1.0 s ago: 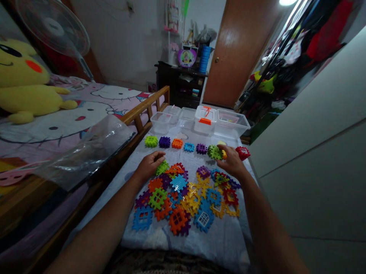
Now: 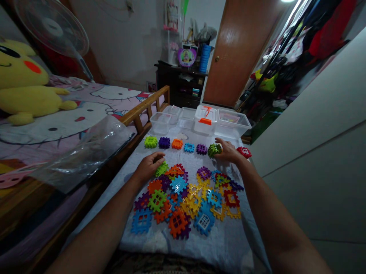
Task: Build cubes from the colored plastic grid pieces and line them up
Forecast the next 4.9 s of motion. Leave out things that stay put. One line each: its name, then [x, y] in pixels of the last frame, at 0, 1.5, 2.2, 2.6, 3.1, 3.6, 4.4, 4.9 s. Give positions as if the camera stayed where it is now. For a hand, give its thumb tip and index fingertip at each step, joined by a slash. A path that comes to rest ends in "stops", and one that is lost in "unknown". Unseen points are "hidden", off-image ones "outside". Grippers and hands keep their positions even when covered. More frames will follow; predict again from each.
green window grid tile: [162, 168] [159, 165] [157, 157] [164, 157] [170, 161] [173, 163] [216, 148] [214, 148]
left hand: [165, 159]/[165, 157] [163, 171]/[162, 162] [158, 158]/[155, 156] [160, 159]/[161, 158] [164, 162]/[166, 163] [165, 163]/[169, 157] [156, 174]/[160, 160] [157, 175]/[161, 160]
right hand: [217, 155]/[214, 140] [211, 173]/[209, 166] [211, 173]/[209, 167] [210, 174]/[208, 167] [188, 174]/[189, 159] [173, 172]/[175, 161] [219, 151]/[217, 144] [217, 153]/[215, 141]

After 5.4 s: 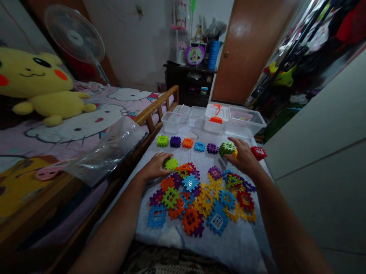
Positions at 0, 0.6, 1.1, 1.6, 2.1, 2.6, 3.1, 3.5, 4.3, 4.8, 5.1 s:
solid lime green tile: [171, 164] [171, 160] [171, 163] [172, 163] [173, 163] [162, 139] stops
left hand: [171, 172]/[174, 157] [167, 164]/[172, 151] [171, 169]/[174, 154] [170, 170]/[176, 159] [171, 169]/[178, 161] [163, 146]/[165, 136] [161, 144]/[165, 135] [160, 145]/[165, 135] [162, 144]/[166, 128] [174, 209]/[181, 174] [175, 232]/[180, 185]
right hand: [226, 154]/[226, 139] [219, 174]/[215, 166] [218, 173]/[216, 166] [218, 173]/[215, 166] [218, 173]/[216, 166] [218, 173]/[215, 167] [217, 173]/[215, 168] [218, 173]/[215, 168] [219, 172]/[216, 166] [230, 170]/[224, 164] [228, 169]/[224, 165]

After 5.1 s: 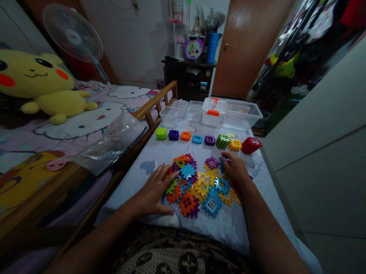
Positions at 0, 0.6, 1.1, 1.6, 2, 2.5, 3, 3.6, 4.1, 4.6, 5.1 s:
solid light blue tile: [187, 171] [188, 164] [187, 163] [188, 160] [184, 157] stops
green window grid tile: [171, 186] [172, 173] [168, 172] [163, 169] stops
orange window grid tile: [188, 203] [188, 203] [188, 203] [187, 186] [184, 184] [181, 182] stops
blue tile with white window: [212, 204] [212, 204] [212, 204] [212, 204] [212, 204] hidden hidden [211, 190] [206, 190] stops
left hand: [173, 215]/[178, 173] [178, 190]/[179, 163] [191, 220]/[199, 187] [190, 194]/[194, 172] [199, 203]/[207, 184] [221, 207]/[223, 205] [215, 196]/[221, 194] [209, 182]/[210, 181] [194, 167]/[196, 162] [173, 152]/[172, 148] [175, 153]/[175, 149]
right hand: [224, 159]/[220, 156] [223, 160]/[219, 156] [222, 160]/[219, 156] [222, 160]/[218, 156] [222, 160]/[218, 156] [233, 158]/[226, 153] [226, 163]/[225, 160] [229, 165]/[229, 169] [222, 165]/[224, 158] [223, 164]/[223, 154] [219, 163]/[217, 154]

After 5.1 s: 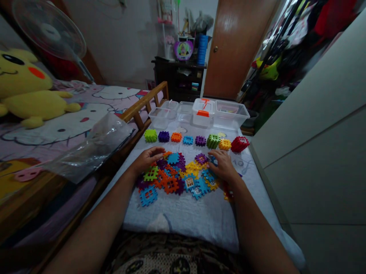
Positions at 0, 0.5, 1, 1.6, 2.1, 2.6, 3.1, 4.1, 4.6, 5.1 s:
purple window grid tile: [201, 159] [200, 158] [201, 159] [202, 157] [200, 158] [198, 155] [202, 157] [203, 156] [203, 156] [203, 144]
right hand: [209, 163]/[207, 155] [204, 164]/[205, 162] [203, 164]/[204, 153] [203, 160]/[204, 154] [182, 166]/[183, 164] [205, 152]/[208, 153] [204, 161]/[205, 156] [203, 161]/[206, 148] [204, 161]/[206, 148] [204, 150]/[204, 135]

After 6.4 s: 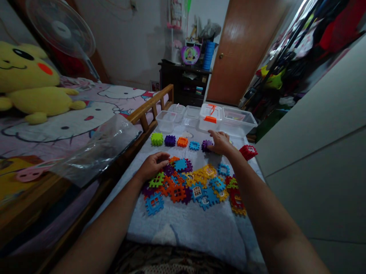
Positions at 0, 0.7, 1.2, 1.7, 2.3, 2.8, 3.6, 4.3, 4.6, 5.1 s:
blue open frame tile: [224, 170] [224, 170] [221, 166] [223, 168] [219, 164] [219, 165] [219, 165] [218, 165] [215, 153] [193, 143]
right hand: [209, 147]/[208, 133] [214, 187]/[214, 177] [223, 173]/[218, 159] [225, 175]/[221, 159] [217, 169]/[219, 156] [217, 170]/[219, 156] [217, 171]/[220, 163] [217, 172]/[221, 163] [212, 160]/[216, 150] [193, 149]/[196, 141]

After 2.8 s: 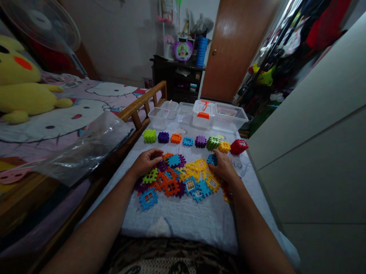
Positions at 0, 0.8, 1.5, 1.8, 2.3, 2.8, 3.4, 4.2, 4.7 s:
blue open frame tile: [212, 159] [212, 160] [211, 160] [207, 148] [186, 139] stops
solid light blue tile: [174, 161] [174, 161] [174, 161] [174, 161] [174, 161] [174, 161] [173, 160] [201, 160] [202, 160]
right hand: [210, 164]/[212, 151] [210, 166]/[213, 157] [211, 166]/[214, 158] [205, 154]/[209, 145] [186, 145]/[189, 137] [187, 146]/[188, 138] [177, 162]/[175, 152] [204, 164]/[203, 158] [211, 163]/[208, 163]

